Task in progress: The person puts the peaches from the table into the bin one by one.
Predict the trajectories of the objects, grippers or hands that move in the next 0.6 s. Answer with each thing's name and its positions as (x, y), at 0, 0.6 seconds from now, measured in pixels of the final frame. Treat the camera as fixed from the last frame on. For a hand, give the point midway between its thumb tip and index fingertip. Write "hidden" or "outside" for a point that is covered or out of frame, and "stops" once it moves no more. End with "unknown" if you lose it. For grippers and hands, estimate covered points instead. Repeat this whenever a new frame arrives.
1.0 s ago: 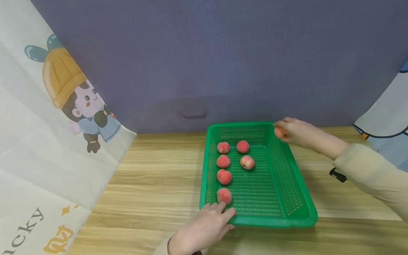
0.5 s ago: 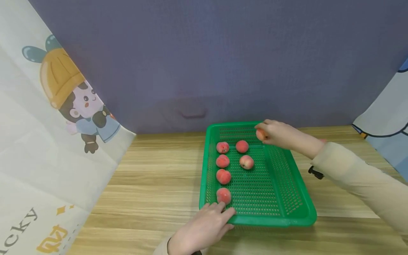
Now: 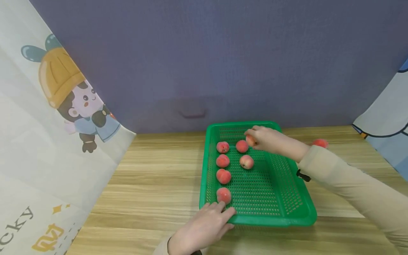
pink and yellow peach: (252, 140) (242, 148)
right hand: (252, 141) (243, 151)

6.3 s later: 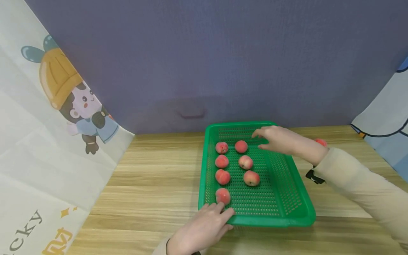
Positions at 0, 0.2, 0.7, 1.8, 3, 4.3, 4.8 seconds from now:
right hand: (258, 145) (265, 140) (282, 131) (306, 134) (317, 142) (319, 146) (320, 146)

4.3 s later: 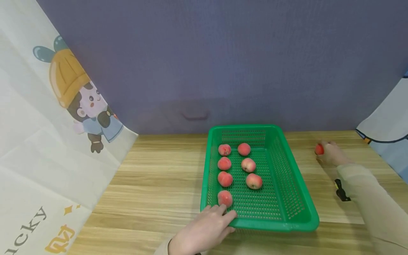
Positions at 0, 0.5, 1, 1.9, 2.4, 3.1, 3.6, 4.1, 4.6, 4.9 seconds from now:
red peach: (320, 149) (320, 149) (321, 148) (315, 138) (309, 135) (300, 133) (291, 133) (279, 137) (267, 142) (261, 149)
right hand: (323, 150) (324, 151) (322, 149) (317, 139) (310, 137) (301, 136) (291, 136) (279, 141) (267, 148) (262, 155)

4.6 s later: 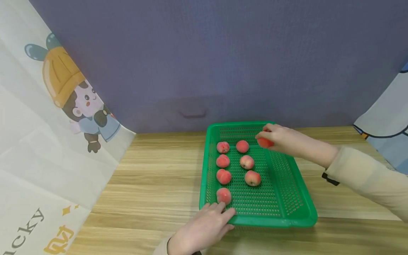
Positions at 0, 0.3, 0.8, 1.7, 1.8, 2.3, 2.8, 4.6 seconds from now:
red peach: (265, 140) (260, 147) (251, 167) (247, 190) (247, 190) (246, 196) (247, 199) hidden
right hand: (265, 146) (260, 153) (253, 173) (247, 193) (247, 193) (243, 197) (243, 200) unknown

